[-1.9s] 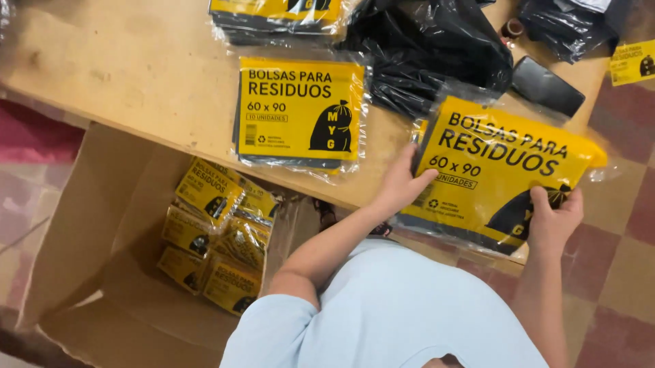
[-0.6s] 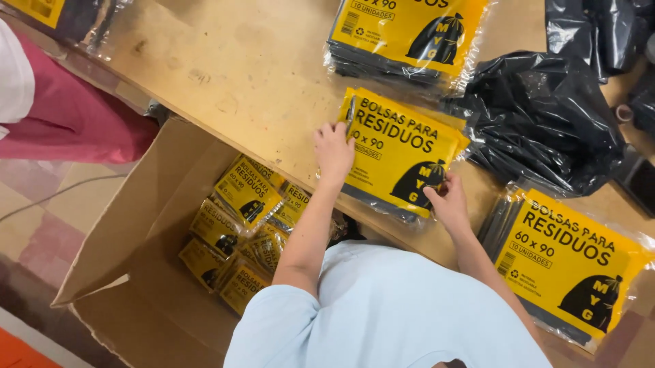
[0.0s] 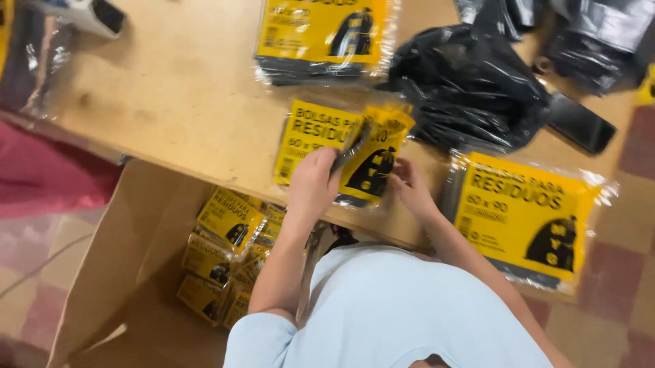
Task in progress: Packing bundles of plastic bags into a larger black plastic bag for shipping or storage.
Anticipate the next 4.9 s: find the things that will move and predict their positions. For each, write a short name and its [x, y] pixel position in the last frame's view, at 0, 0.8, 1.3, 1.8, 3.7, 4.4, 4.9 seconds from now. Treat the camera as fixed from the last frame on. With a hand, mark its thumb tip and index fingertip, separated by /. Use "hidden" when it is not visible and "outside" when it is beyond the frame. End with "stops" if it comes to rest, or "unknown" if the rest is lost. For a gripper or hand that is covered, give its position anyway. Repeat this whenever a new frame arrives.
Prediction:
stack of yellow trash bag packs: [522, 220] [520, 222] [507, 214] [506, 218] [480, 194] [499, 61] [472, 99]
single yellow trash bag pack: [370, 153] [551, 224] hidden hidden hidden hidden hidden
large black plastic bag: [466, 87] [466, 87] [466, 87] [466, 87] [466, 87] [466, 87] [392, 112]
left hand: [340, 166]/[338, 159] [477, 202]/[454, 185] [496, 213]/[453, 200] [473, 219]/[460, 204] [442, 214]/[419, 194] [453, 54]/[434, 47] [393, 152]/[390, 141]
right hand: [389, 175]/[395, 157] [590, 221]/[603, 222] [579, 226]/[557, 224] [582, 228]/[566, 225] [497, 233]/[498, 214] [521, 88]/[530, 74] [506, 108]/[507, 98]

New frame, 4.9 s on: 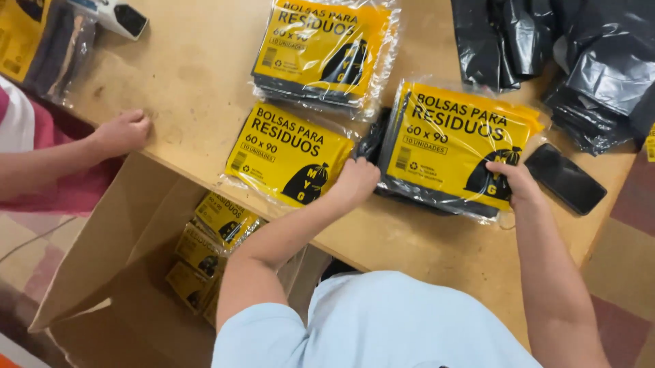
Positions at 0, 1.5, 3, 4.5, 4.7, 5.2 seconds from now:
stack of yellow trash bag packs: [458, 148] [458, 217] [410, 166] [481, 130] [482, 138] [482, 138]
large black plastic bag: [379, 148] [412, 170] [387, 173] [471, 129] [478, 140] [478, 140]
left hand: [370, 188]/[370, 177] [400, 220]/[406, 200] [424, 249]/[428, 246] [358, 173]/[355, 165] [298, 113]/[296, 116] [282, 56]/[270, 56]
right hand: [484, 165]/[490, 154] [455, 227]/[468, 220] [422, 208]/[425, 187] [540, 56]/[527, 28] [369, 100]/[369, 71] [353, 70]/[387, 58]

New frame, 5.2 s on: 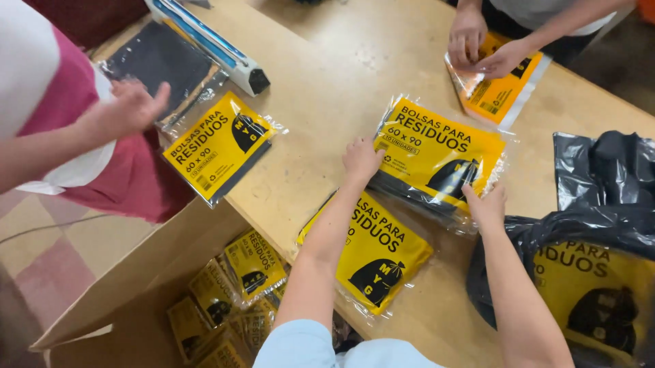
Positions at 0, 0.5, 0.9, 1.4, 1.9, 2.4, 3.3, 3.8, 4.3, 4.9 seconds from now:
stack of yellow trash bag packs: [438, 158] [433, 159] [433, 159] [432, 160] [433, 160] [429, 189] outside outside outside outside
left hand: [383, 150]/[370, 145] [336, 220]/[321, 210] [370, 180]/[353, 172] [373, 158]/[358, 153] [408, 146]/[382, 147] [396, 190]/[371, 170] outside/[432, 362] outside outside/[446, 363] outside
right hand: [456, 185]/[489, 182] [424, 271]/[441, 256] [453, 227]/[474, 214] [463, 227]/[484, 215] [454, 169]/[464, 183] [442, 215]/[460, 207] outside outside outside outside

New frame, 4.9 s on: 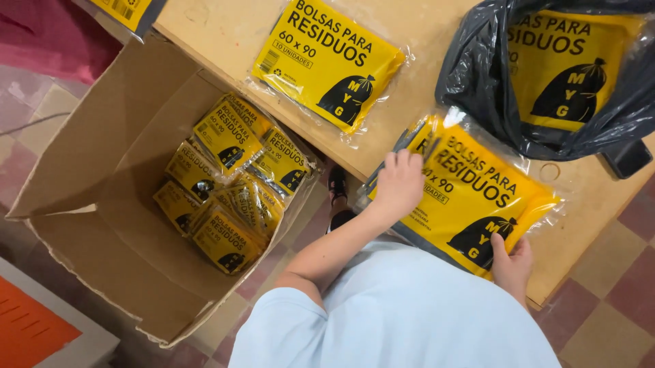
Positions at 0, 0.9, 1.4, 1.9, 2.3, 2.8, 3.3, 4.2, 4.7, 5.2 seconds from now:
left hand: [421, 178]/[415, 164] [429, 189]/[426, 178] [425, 184]/[420, 169] [425, 184]/[414, 168] [426, 185]/[408, 157] [423, 186]/[408, 168] [423, 181]/[408, 164] [422, 187]/[408, 166] [423, 190]/[402, 169] [421, 193]/[397, 169]
right hand: [490, 233]/[503, 227] [498, 251]/[498, 245] [487, 247]/[496, 235] [479, 242]/[488, 234] [480, 240]/[490, 232] [481, 241]/[491, 232] [480, 240]/[490, 232] [484, 241]/[496, 234] [484, 241]/[496, 233] [488, 221]/[519, 232]

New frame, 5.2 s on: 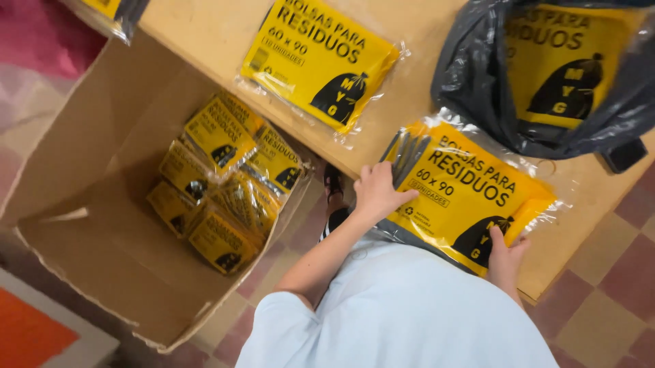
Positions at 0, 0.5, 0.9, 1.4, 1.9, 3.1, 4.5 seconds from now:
stack of yellow trash bag packs: [466, 194] [474, 209] [454, 210] [438, 210] [576, 119] [565, 55] outside
large black plastic bag: [548, 77] [548, 77] [548, 77] [548, 77] [548, 77] [535, 33] [613, 82]
left hand: [417, 194]/[392, 169] [417, 192]/[382, 159] [369, 213]/[363, 216] [377, 199]/[362, 195] [601, 45]/[573, 51] [481, 88]/[480, 89] outside
right hand: [486, 220]/[517, 230] [470, 216]/[491, 210] [464, 155]/[481, 140] [444, 199]/[433, 172] [539, 130]/[537, 118] [512, 59]/[505, 87] outside

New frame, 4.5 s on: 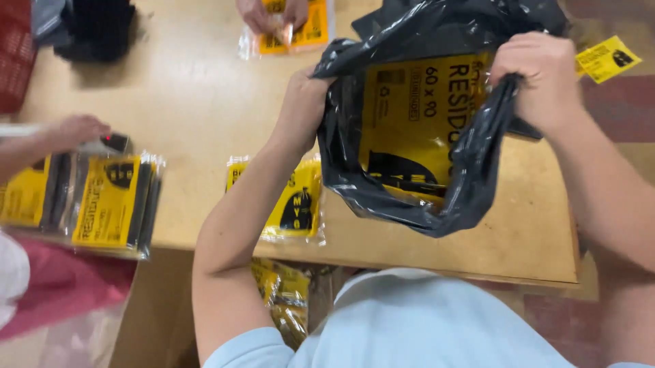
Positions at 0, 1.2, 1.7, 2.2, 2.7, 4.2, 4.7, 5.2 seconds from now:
stack of yellow trash bag packs: [425, 128] [412, 197] [412, 197] [408, 189] [416, 200] hidden hidden hidden
large black plastic bag: [425, 123] [432, 193] [462, 182] [450, 178] [448, 188] [434, 210] [425, 209] [425, 207]
left hand: [339, 74]/[340, 84] [378, 156]/[337, 111] [419, 128]/[408, 137] [322, 187]/[317, 182] [340, 157]/[342, 161] [410, 267]/[413, 242] [412, 243]/[376, 166] [399, 221]/[405, 217]
right hand: [514, 66]/[497, 88] [464, 312]/[442, 223] [430, 201]/[436, 214] [607, 127]/[590, 138] [464, 109]/[459, 111] [435, 200]/[409, 181] [426, 201]/[410, 189] [473, 212]/[465, 201]

